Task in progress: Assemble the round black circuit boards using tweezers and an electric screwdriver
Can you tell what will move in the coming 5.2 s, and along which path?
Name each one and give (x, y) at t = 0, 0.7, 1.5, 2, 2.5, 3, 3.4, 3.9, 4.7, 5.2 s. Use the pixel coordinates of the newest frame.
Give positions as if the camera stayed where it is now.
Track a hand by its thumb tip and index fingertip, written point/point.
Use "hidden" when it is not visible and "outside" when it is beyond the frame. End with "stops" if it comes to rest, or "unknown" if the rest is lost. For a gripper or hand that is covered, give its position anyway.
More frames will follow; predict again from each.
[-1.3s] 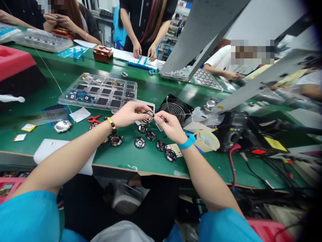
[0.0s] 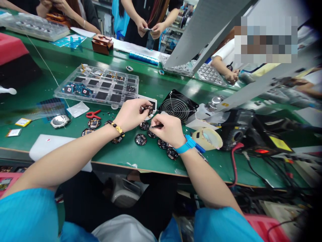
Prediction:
round black circuit board: (148, 110) (147, 106) (151, 111) (153, 104) (152, 105) (153, 108) (153, 109) (154, 108) (152, 112) (153, 112)
black tweezers: (157, 126) (164, 121) (168, 121) (168, 113) (165, 114) (163, 115) (161, 115) (166, 114) (165, 117) (158, 120)
left hand: (148, 111)/(152, 109) (150, 107)/(152, 99) (158, 113)/(152, 109) (157, 106)/(153, 98) (154, 106)/(154, 100) (154, 108)/(155, 103) (153, 110)/(153, 105) (156, 109)/(155, 102) (155, 113)/(156, 106) (152, 112)/(157, 109)
right hand: (153, 126)/(154, 128) (158, 121)/(158, 123) (163, 112)/(156, 115) (162, 108)/(156, 112) (160, 111)/(159, 118) (158, 114)/(157, 117) (157, 114)/(153, 115) (162, 111)/(155, 114) (160, 115)/(161, 122) (154, 119)/(155, 121)

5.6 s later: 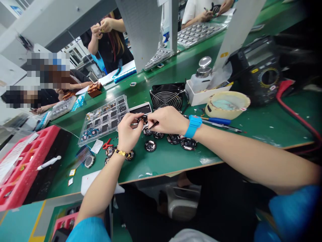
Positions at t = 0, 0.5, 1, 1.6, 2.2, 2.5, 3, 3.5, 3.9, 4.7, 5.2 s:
round black circuit board: (142, 120) (138, 116) (139, 116) (137, 116) (137, 116) (137, 116) (139, 117) (136, 114) (136, 114) (119, 110) (78, 117)
black tweezers: (154, 124) (153, 130) (158, 110) (155, 116) (155, 115) (155, 115) (155, 115) (157, 109) (155, 110) (153, 113) (119, 101)
left hand: (143, 121)/(145, 115) (139, 117)/(137, 112) (140, 118)/(137, 110) (139, 117)/(134, 114) (139, 117)/(134, 115) (140, 117)/(135, 116) (141, 117)/(136, 118) (140, 115)/(133, 116) (139, 115)/(134, 116) (120, 108)/(116, 111) (77, 116)/(75, 118)
right hand: (150, 125)/(152, 126) (148, 130)/(151, 132) (148, 107)/(147, 115) (144, 117)/(141, 117) (143, 115)/(142, 119) (144, 115)/(145, 121) (145, 117)/(148, 121) (140, 110)/(151, 119) (140, 111)/(151, 119) (140, 115)/(146, 121) (113, 106)/(119, 111)

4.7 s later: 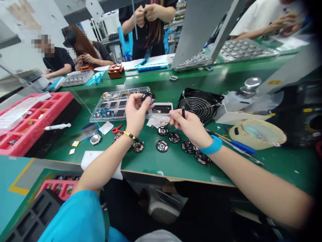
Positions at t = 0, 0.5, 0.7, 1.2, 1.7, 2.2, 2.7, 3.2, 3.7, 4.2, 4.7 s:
round black circuit board: (148, 98) (100, 91) (99, 92) (109, 92) (133, 96) (150, 104) (154, 106) stops
black tweezers: (182, 114) (147, 89) (136, 81) (136, 83) (178, 98) (186, 96) (179, 111) (180, 111) (183, 110) (182, 110) (180, 111)
left hand: (151, 97)/(144, 99) (99, 89)/(97, 91) (99, 90)/(96, 91) (109, 90)/(107, 91) (136, 94)/(131, 94) (155, 104)/(152, 100) (160, 107)/(155, 103) stops
right hand: (169, 111)/(170, 120) (139, 92)/(141, 99) (132, 84)/(134, 89) (133, 86)/(133, 89) (186, 71)/(169, 91) (177, 94)/(171, 95) (166, 108)/(161, 108) stops

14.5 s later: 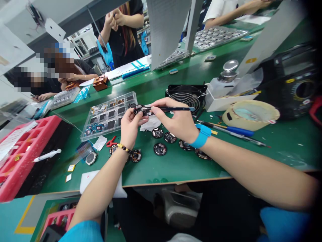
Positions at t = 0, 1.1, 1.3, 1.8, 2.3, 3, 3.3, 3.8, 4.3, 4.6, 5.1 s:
round black circuit board: (139, 111) (137, 120) (139, 122) (139, 123) (128, 119) (114, 117) (117, 118) (49, 226) (40, 235) (36, 238) (74, 181)
black tweezers: (170, 109) (173, 100) (169, 100) (166, 103) (175, 95) (172, 96) (163, 104) (167, 102) (162, 104) (161, 103) (157, 102)
left hand: (143, 111)/(140, 111) (139, 116)/(136, 106) (143, 114)/(146, 108) (145, 113)/(146, 115) (135, 105)/(131, 112) (117, 99)/(120, 107) (122, 103)/(122, 106) (66, 201)/(64, 200) (37, 218)/(41, 216) (32, 223)/(38, 221) (90, 183)/(73, 165)
right hand: (152, 109)/(149, 108) (156, 99)/(155, 103) (155, 99)/(154, 104) (150, 103)/(152, 108) (160, 93)/(161, 102) (164, 91)/(158, 108) (158, 99)/(154, 114) (157, 103)/(153, 117) (154, 106)/(152, 117) stops

